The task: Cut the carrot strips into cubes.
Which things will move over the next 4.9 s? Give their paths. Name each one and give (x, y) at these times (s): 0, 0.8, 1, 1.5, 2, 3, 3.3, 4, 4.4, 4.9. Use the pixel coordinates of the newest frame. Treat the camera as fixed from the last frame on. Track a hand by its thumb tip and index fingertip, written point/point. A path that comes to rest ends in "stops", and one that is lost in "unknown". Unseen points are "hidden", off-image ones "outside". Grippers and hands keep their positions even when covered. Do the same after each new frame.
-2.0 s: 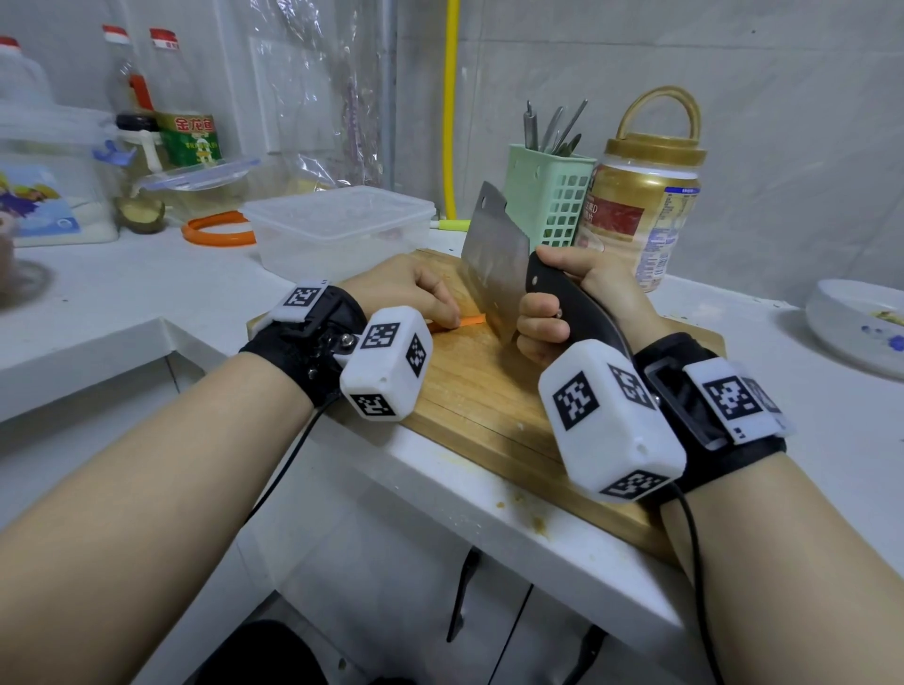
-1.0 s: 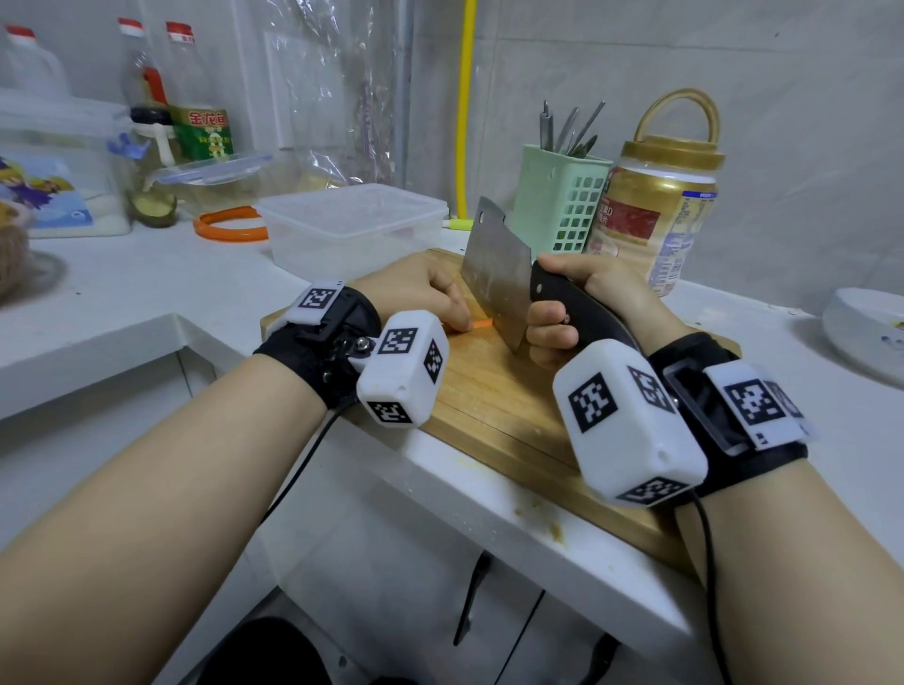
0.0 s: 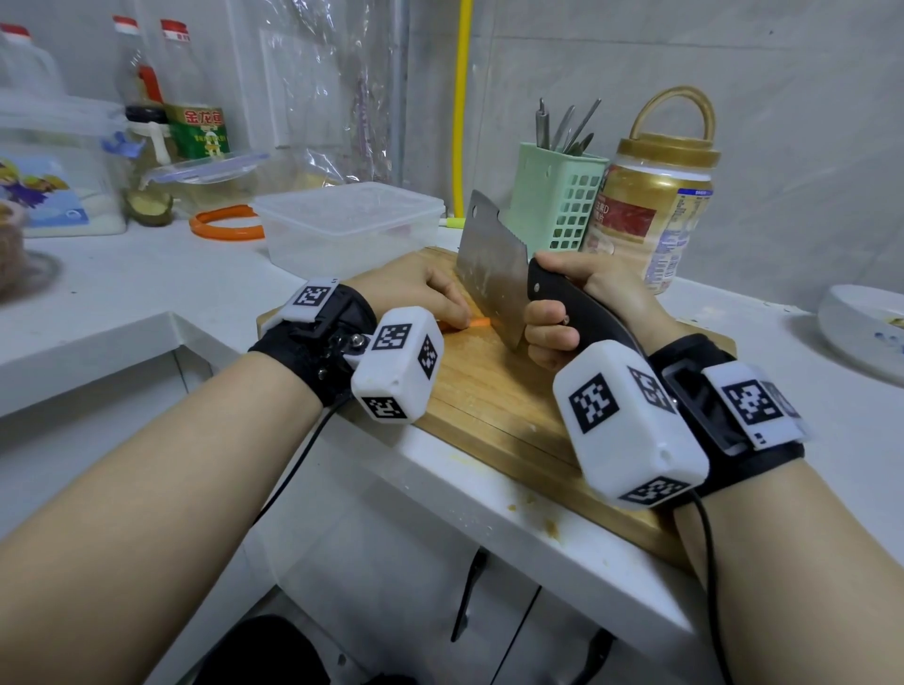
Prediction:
right hand: (533, 257)/(541, 291) (552, 252)/(557, 284) (546, 252)/(551, 287) (524, 257)/(530, 291) (539, 257)/(542, 288) (531, 259)/(534, 292) (544, 250)/(551, 286) (523, 260)/(528, 291) (529, 258)/(533, 288) (532, 253)/(535, 286)

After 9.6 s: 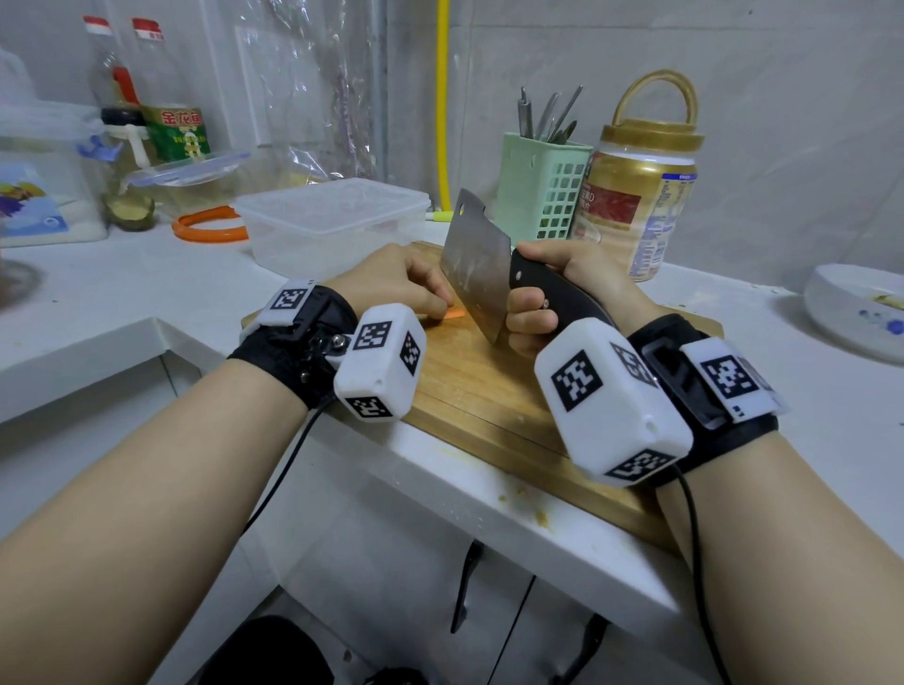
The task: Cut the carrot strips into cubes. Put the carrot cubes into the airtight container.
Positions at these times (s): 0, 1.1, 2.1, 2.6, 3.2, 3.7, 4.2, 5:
steel cleaver with black handle: (477, 266) (466, 264) (462, 264) (475, 263) (502, 206) (519, 211) (515, 175) (599, 175)
left hand: (440, 314)/(447, 308) (448, 317)/(445, 301) (446, 323)/(429, 302) (448, 317)/(432, 302) (455, 213)/(481, 233) (448, 202)/(473, 244) (426, 159)/(441, 167) (459, 191)/(488, 178)
right hand: (516, 249)/(520, 278) (497, 249)/(498, 278) (497, 245)/(499, 276) (518, 243)/(528, 281) (580, 202)/(602, 240) (590, 206)/(601, 243) (522, 188)/(528, 216) (573, 231)/(587, 249)

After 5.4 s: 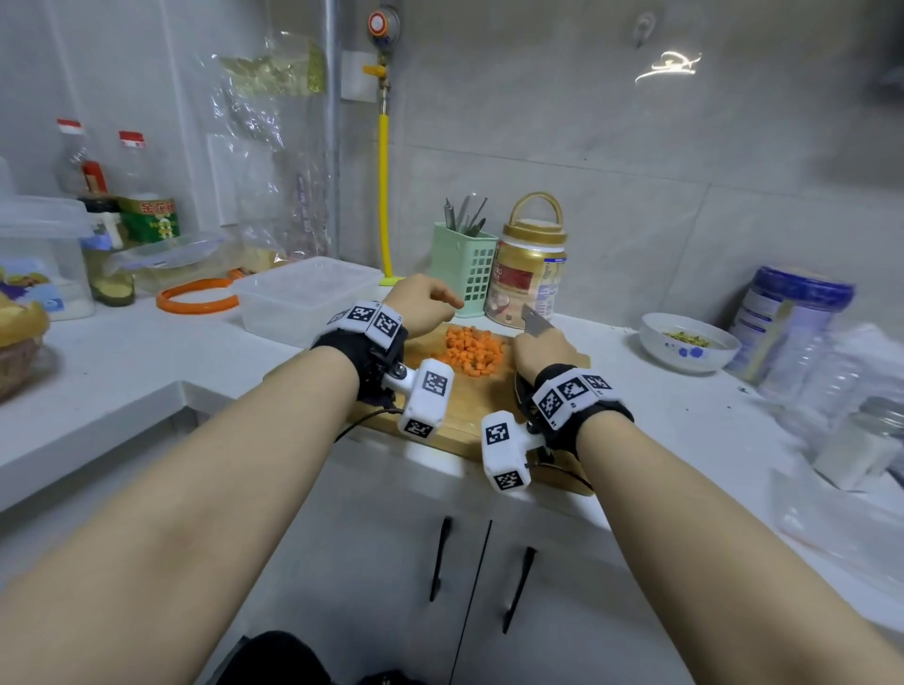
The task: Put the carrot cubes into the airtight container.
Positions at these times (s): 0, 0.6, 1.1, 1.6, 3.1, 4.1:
steel cleaver with black handle: (535, 321) (545, 351) (553, 392) (561, 430) stops
clear plastic container: (304, 295) (304, 295) (304, 295) (304, 295) (328, 291) (311, 295)
left hand: (443, 312)/(458, 306) (416, 324)/(431, 324) (410, 296)/(420, 294) (321, 242)/(323, 247) (315, 288)/(287, 279) (275, 281)/(241, 290)
right hand: (528, 338)/(526, 337) (511, 369)/(516, 368) (498, 309)/(507, 315) (409, 268)/(419, 273) (350, 277)/(371, 267) (355, 272)/(374, 276)

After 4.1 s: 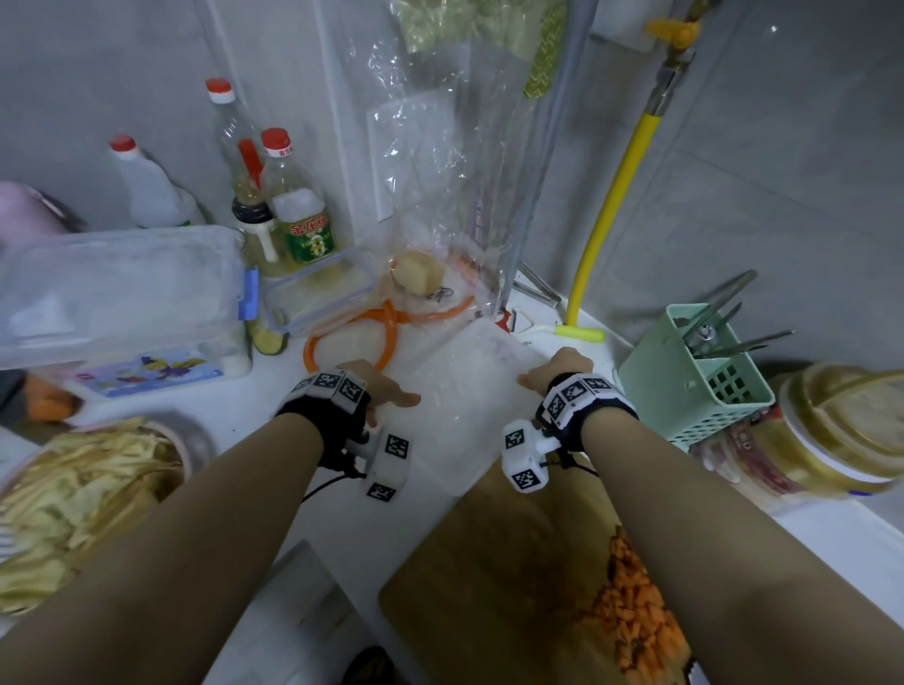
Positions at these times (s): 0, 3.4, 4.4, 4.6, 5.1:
steel cleaver with black handle: (726, 634) (726, 634) (736, 598) (729, 555) (713, 544)
clear plastic container: (459, 403) (500, 398) (451, 370) stops
left hand: (418, 396)/(378, 408) (493, 372)/(498, 354) (596, 523)/(611, 526) (602, 528)/(615, 536) (636, 546)/(628, 500)
right hand: (521, 380)/(546, 379) (610, 528)/(604, 540) outside outside (773, 679)/outside

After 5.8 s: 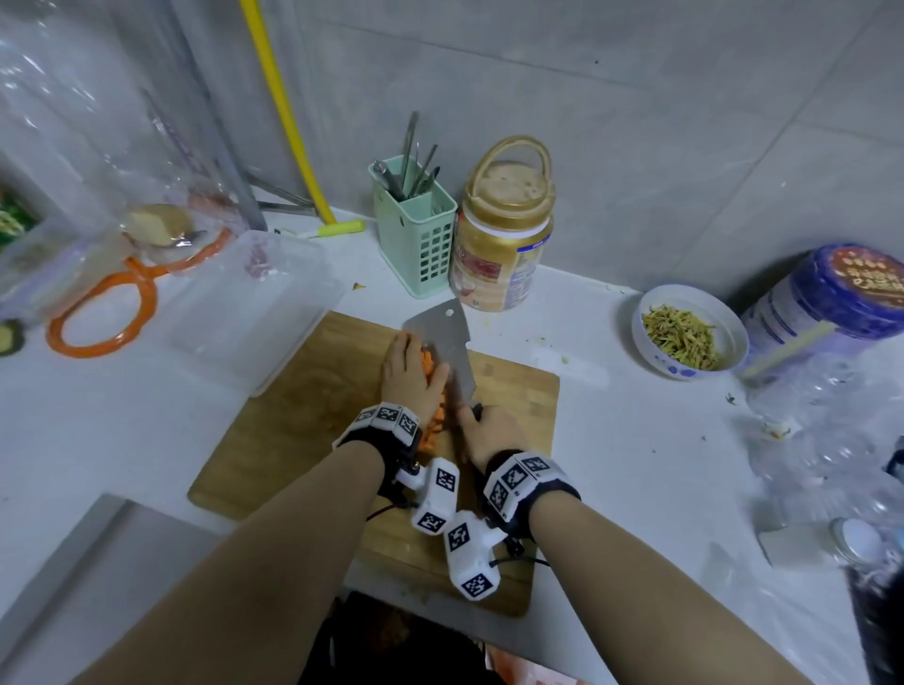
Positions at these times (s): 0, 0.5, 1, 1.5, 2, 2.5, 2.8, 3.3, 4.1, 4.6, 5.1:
steel cleaver with black handle: (448, 350) (429, 350) (379, 294) (266, 253) (234, 261) (251, 257) (246, 261) (293, 257) (378, 320) (395, 368) (464, 388)
batch of carrot cubes: (431, 381) (419, 366) (366, 311) (254, 265) (221, 271) (239, 280) (233, 299) (224, 327) stops
batch of carrot cubes: hidden (382, 421) (382, 421) (382, 421) (382, 421) (382, 421) (382, 421) (382, 421) (382, 421) (386, 422) (404, 426)
left hand: (440, 361)/(410, 331) (435, 352)/(409, 322) (390, 298)/(365, 268) (289, 261)/(264, 231) (256, 273)/(254, 256) (272, 264)/(270, 238) (266, 273)/(273, 252) (246, 260)/(253, 243) (323, 316)/(323, 310) (338, 361)/(334, 354) (382, 385)/(382, 363)
right hand: (458, 398)/(464, 436) (452, 398)/(457, 439) (409, 348)/(413, 393) (294, 311)/(293, 356) (265, 310)/(259, 346) (282, 299)/(269, 338) (279, 304)/(265, 344) (329, 305)/(331, 335) (438, 357)/(451, 356) (459, 398)/(469, 396) (493, 438)/(506, 472)

